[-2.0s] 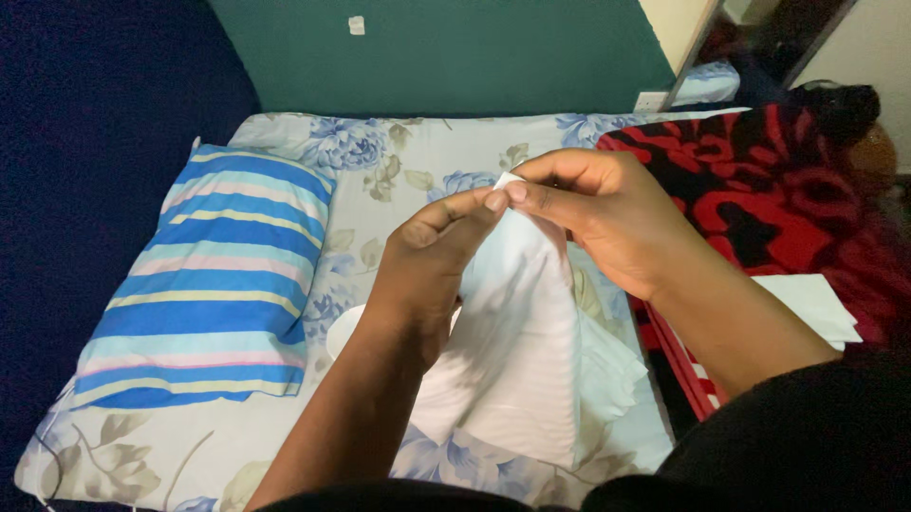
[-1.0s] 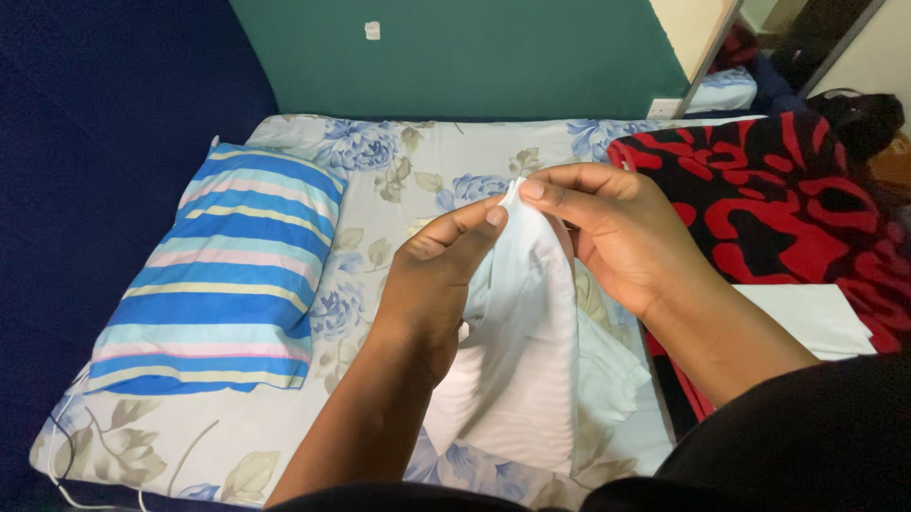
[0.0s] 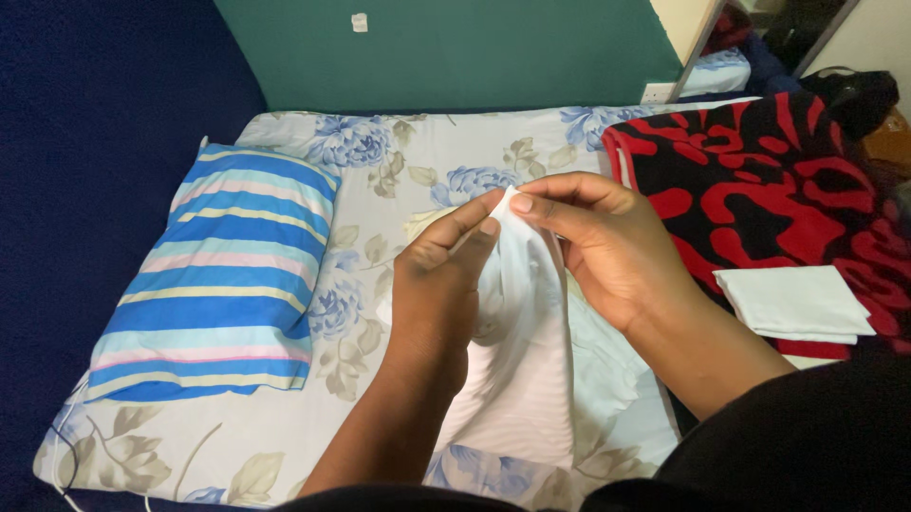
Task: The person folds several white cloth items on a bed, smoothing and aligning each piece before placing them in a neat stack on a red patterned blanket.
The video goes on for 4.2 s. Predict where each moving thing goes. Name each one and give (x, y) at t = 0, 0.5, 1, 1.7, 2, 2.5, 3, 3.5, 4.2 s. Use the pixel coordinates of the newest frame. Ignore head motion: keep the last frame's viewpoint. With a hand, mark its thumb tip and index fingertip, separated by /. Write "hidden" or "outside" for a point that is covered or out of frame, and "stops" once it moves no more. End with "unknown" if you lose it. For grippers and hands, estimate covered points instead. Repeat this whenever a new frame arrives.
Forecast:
white striped pillowcase: (512, 341) (511, 338) (502, 349) (512, 304) (526, 289) (556, 268) (486, 248) (459, 237) (454, 251)
left hand: (491, 224)/(501, 196) (500, 229)/(510, 193) (499, 236)/(496, 206) (463, 266)/(434, 286) (465, 276)/(437, 306) (367, 329)/(375, 347) (254, 195)/(261, 189) (177, 179)/(192, 169) (209, 184)/(207, 170)
right hand: (531, 205)/(528, 190) (535, 200)/(531, 191) (515, 209)/(507, 205) (555, 153)/(557, 150) (617, 100)/(616, 92) (728, 56)/(724, 51) (762, 88)/(744, 84) (708, 113)/(711, 108) (710, 94)/(711, 86)

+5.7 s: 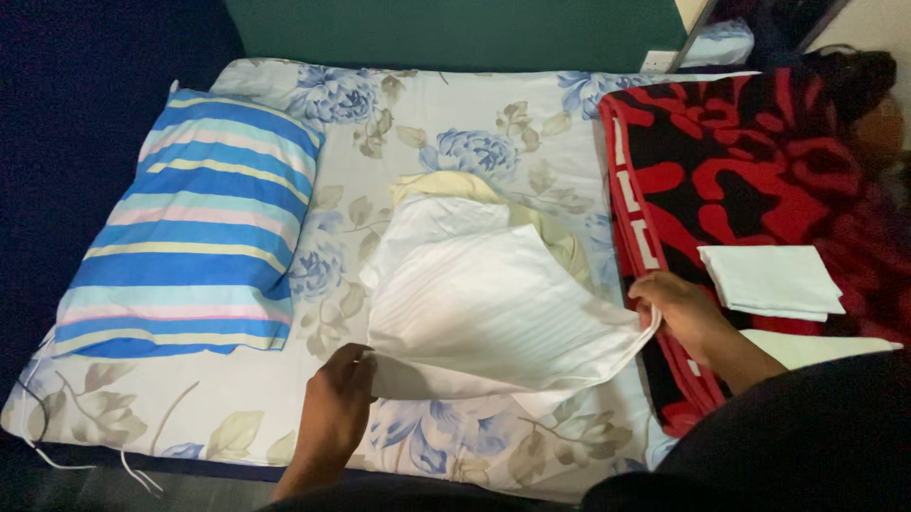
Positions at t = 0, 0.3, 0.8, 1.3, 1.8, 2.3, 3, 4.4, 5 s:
white striped pillowcase: (491, 320) (465, 310) (481, 300) (451, 214) (488, 371) (464, 285) (459, 293) (480, 311) (478, 214)
left hand: (368, 356)/(377, 360) (327, 319)/(337, 312) (345, 301)/(347, 293) (122, 156)/(234, 145) (367, 328)/(384, 326) (307, 256)/(328, 261) (295, 279)/(322, 280) (332, 301)/(331, 296) (287, 326)/(304, 318)
right hand: (635, 288)/(633, 295) (601, 354)/(603, 332) (628, 298)/(623, 291) (747, 103)/(656, 107) (614, 262)/(591, 269) (591, 204)/(573, 203) (604, 211)/(588, 216) (623, 241)/(605, 246) (614, 238)/(593, 223)

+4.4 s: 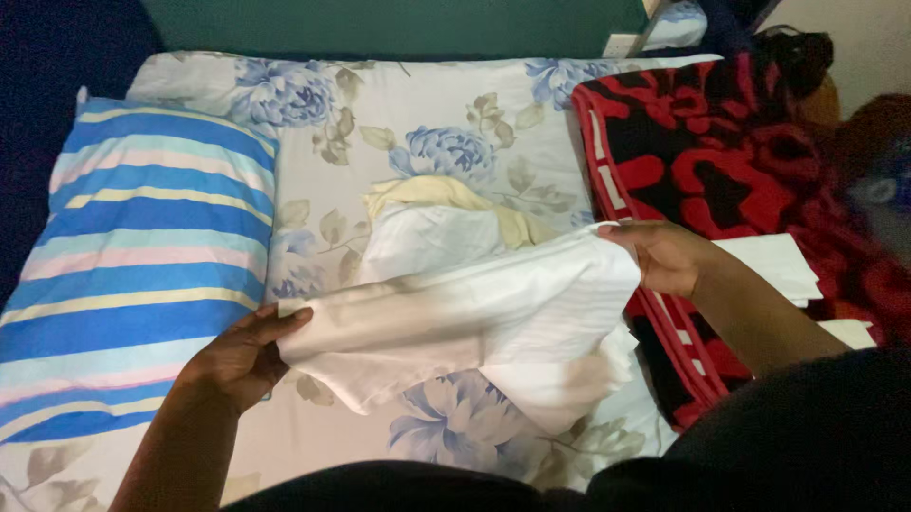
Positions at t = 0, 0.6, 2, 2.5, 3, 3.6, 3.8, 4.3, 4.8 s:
white striped pillowcase: (463, 313) (456, 211) (448, 267) (435, 205) (471, 314) (478, 320) (480, 321) (472, 310) (447, 276)
left hand: (300, 314)/(296, 307) (248, 346)/(267, 334) (300, 264)/(301, 269) (238, 205)/(230, 199) (356, 360)/(350, 355) (362, 367)/(359, 369) (397, 360)/(398, 361) (339, 375)/(343, 357) (295, 293)/(275, 288)
right hand: (604, 232)/(585, 237) (597, 231)/(575, 216) (592, 184)/(589, 192) (617, 112)/(616, 117) (586, 294)/(591, 290) (601, 324)/(605, 312) (598, 333)/(600, 310) (610, 325)/(594, 302) (602, 208)/(594, 207)

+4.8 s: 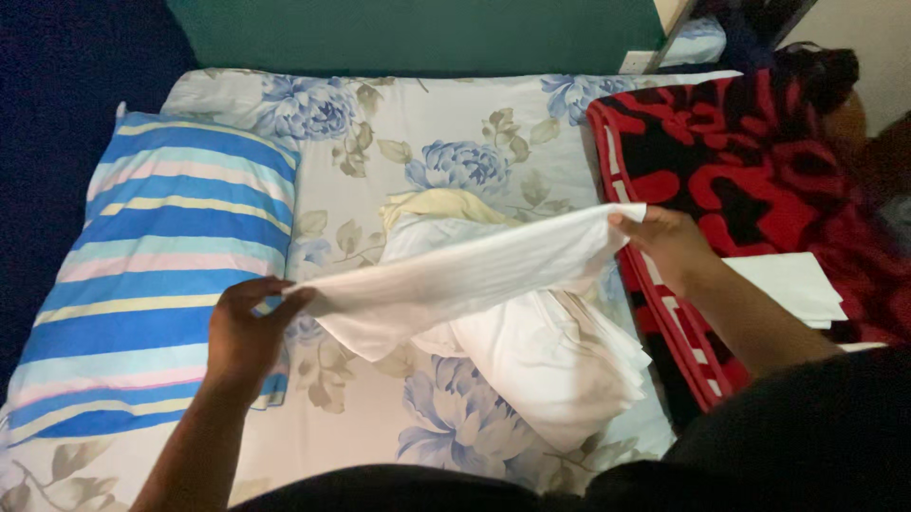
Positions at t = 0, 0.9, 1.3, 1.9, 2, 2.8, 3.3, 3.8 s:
white striped pillowcase: (458, 280) (461, 269) (484, 333) (493, 339) (493, 337) (482, 323) (483, 374) (480, 335)
left hand: (310, 292)/(291, 286) (319, 324)/(329, 317) (402, 392)/(395, 410) (369, 398)/(369, 397) (370, 401)/(369, 399) (427, 289)/(420, 287) (462, 311)/(460, 286) (500, 350)/(485, 307)
right hand: (616, 218)/(608, 217) (634, 241)/(622, 239) (604, 323)/(600, 334) (612, 326)/(604, 319) (609, 323)/(597, 316) (496, 267)/(493, 262) (474, 304)/(470, 291) (486, 301)/(476, 276)

